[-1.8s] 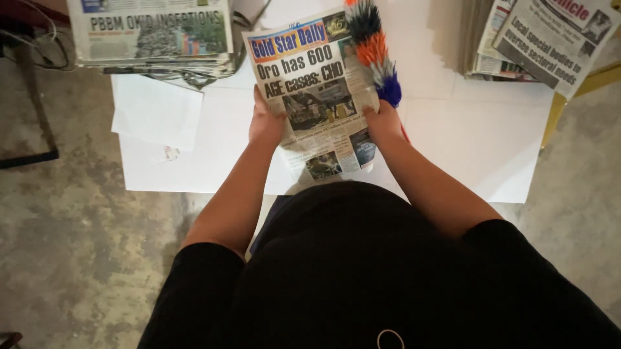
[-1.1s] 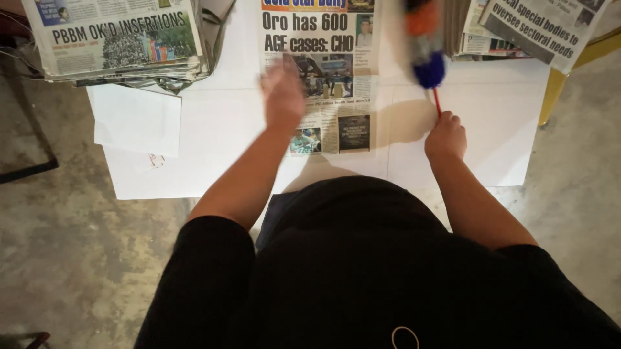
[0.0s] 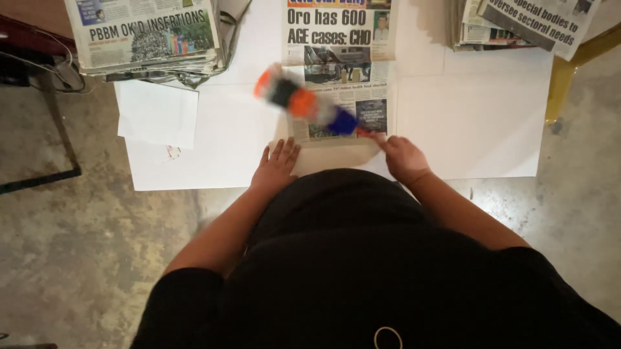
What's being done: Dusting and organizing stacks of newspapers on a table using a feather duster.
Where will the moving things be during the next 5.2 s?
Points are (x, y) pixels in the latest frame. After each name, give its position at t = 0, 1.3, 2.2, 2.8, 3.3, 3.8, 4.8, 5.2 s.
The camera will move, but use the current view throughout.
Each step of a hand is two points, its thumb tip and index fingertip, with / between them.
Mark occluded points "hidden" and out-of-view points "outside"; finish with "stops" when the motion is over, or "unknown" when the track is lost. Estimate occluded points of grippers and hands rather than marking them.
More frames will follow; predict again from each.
Gold Star Daily newspaper: (340, 60) (340, 60) (340, 60) (340, 60) (340, 60) (340, 60) (334, 77) (338, 74)
multicolored feather duster: (318, 110) (403, 52) (308, 89) (332, 80) (434, 91) (435, 100) (436, 103) (439, 103)
left hand: (295, 178)/(297, 146) (285, 170)/(291, 146) (280, 169)/(287, 146) (279, 170)/(288, 146) (285, 164)/(281, 143) (355, 166)/(362, 137) (341, 160)/(346, 157) (355, 147)/(349, 148)
right hand: (392, 152)/(373, 134) (422, 131)/(423, 101) (379, 148)/(362, 133) (386, 153)/(375, 128) (446, 172)/(448, 143) (453, 184)/(451, 151) stops

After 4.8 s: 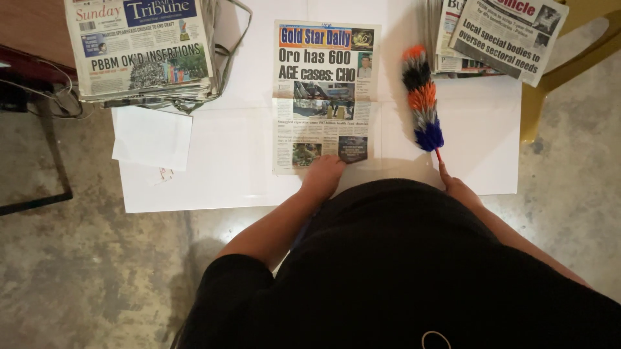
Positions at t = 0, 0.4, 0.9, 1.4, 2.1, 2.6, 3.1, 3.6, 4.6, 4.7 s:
Gold Star Daily newspaper: (325, 98) (328, 95) (328, 95) (296, 93) (345, 90) (300, 80) (310, 88) (311, 89) (323, 90) (323, 90)
multicolored feather duster: (424, 114) (427, 114) (428, 114) (434, 112) (451, 70) (359, 97) (394, 95) (399, 94) (421, 87) (419, 84)
left hand: (336, 175)/(341, 171) (349, 161)/(343, 162) (345, 143)/(339, 145) (277, 127)/(269, 127) (296, 112)/(303, 111) (236, 134)/(246, 119) (244, 152)/(249, 153) (255, 159)/(250, 158) (288, 147)/(288, 124) (296, 177)/(301, 152)
right hand: (444, 188)/(444, 159) (443, 189)/(446, 159) (451, 190)/(449, 161) (459, 183)/(457, 179) (454, 155)/(451, 148) (408, 160)/(404, 138) (431, 164)/(429, 139) (425, 164)/(426, 143) (443, 162)/(444, 141) (437, 157)/(439, 137)

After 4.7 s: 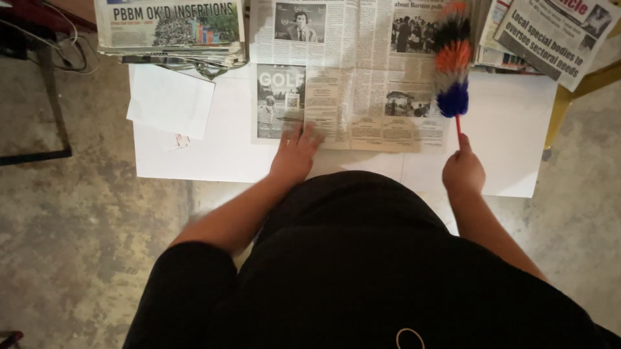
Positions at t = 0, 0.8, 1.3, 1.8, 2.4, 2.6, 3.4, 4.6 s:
Gold Star Daily newspaper: (353, 68) (353, 68) (353, 68) (353, 68) (353, 68) (353, 68) (348, 72) (363, 79)
multicolored feather duster: (452, 76) (372, 17) (397, 54) (320, 130) (473, 148) (468, 157) (472, 148) (468, 150)
left hand: (311, 159)/(320, 134) (296, 179)/(300, 147) (294, 179)/(298, 146) (296, 176)/(299, 143) (315, 151)/(315, 136) (377, 151)/(384, 144) (395, 154)/(399, 138) (389, 134)/(380, 138)
right hand: (459, 154)/(464, 134) (420, 81)/(415, 71) (431, 119)/(429, 117) (388, 167)/(387, 163) (468, 214)/(468, 217) (466, 221)/(467, 221) (492, 206)/(491, 205) (490, 206)/(485, 204)

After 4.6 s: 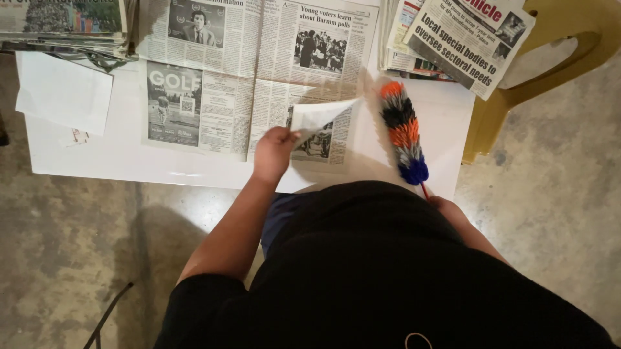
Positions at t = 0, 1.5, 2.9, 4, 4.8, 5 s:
Gold Star Daily newspaper: (256, 78) (252, 79) (239, 84) stops
multicolored feather duster: (408, 149) (324, 97) (276, 86) (296, 73) (213, 148) (226, 68)
left hand: (298, 135)/(292, 140) (170, 147)/(170, 142) (222, 173)/(229, 143) (239, 156)/(236, 123) (210, 190)/(207, 160) (207, 190)/(204, 158)
right hand: (428, 207)/(425, 205) (355, 165)/(356, 157) (318, 154)/(320, 148) (321, 148)/(325, 143) (287, 149)/(276, 142) (304, 98)/(291, 89)

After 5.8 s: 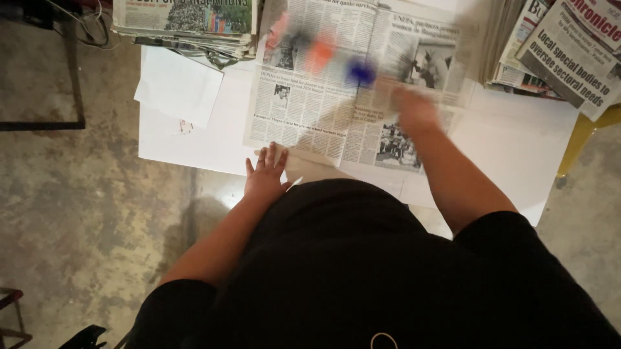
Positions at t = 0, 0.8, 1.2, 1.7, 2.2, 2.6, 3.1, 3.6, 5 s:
Gold Star Daily newspaper: (357, 85) (357, 85) (357, 85) (357, 85) (357, 85) (350, 80) (350, 80) (352, 80) (342, 80)
multicolored feather duster: (338, 61) (463, 76) (435, 137) (499, 150) (492, 149) stops
right hand: (411, 115)/(401, 98) (447, 150)/(448, 151) (452, 202)/(451, 198) (493, 212)/(500, 209) (423, 150)/(435, 149) (418, 152)/(446, 152) (418, 151)/(430, 153) (437, 138)/(436, 142) (437, 100)/(442, 112)

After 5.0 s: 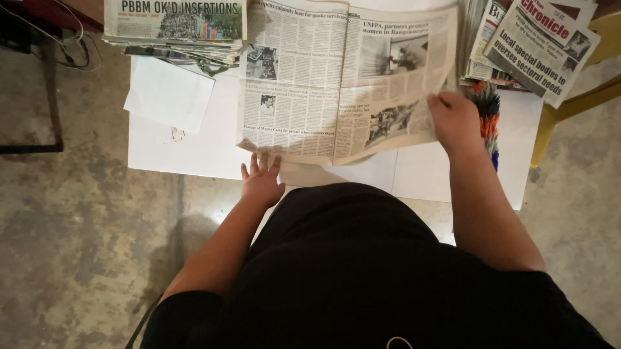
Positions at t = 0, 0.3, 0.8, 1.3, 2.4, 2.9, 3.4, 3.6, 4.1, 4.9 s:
Gold Star Daily newspaper: (342, 83) (352, 77) (350, 82) (352, 83) stops
multicolored feather duster: (491, 140) (491, 140) (491, 140) (491, 140) (491, 140) (491, 140) (474, 153) (485, 161) (315, 156) (328, 114)
left hand: (283, 186)/(278, 155) (291, 183)/(289, 155) (337, 101)/(331, 100) (271, 101)/(271, 101) (280, 136)/(279, 117) (281, 189)/(282, 160) (277, 193)/(279, 162) (276, 189)/(279, 162) (275, 190)/(271, 167) (274, 190)/(271, 160)
right hand: (430, 99)/(435, 111) (396, 92)/(408, 100) (338, 132)/(343, 132) (372, 139)/(375, 121) (383, 147)/(385, 116) (445, 153)/(456, 131) (461, 209)/(466, 211) (457, 217)/(457, 221) (399, 164)/(374, 154) (394, 136)/(386, 130)

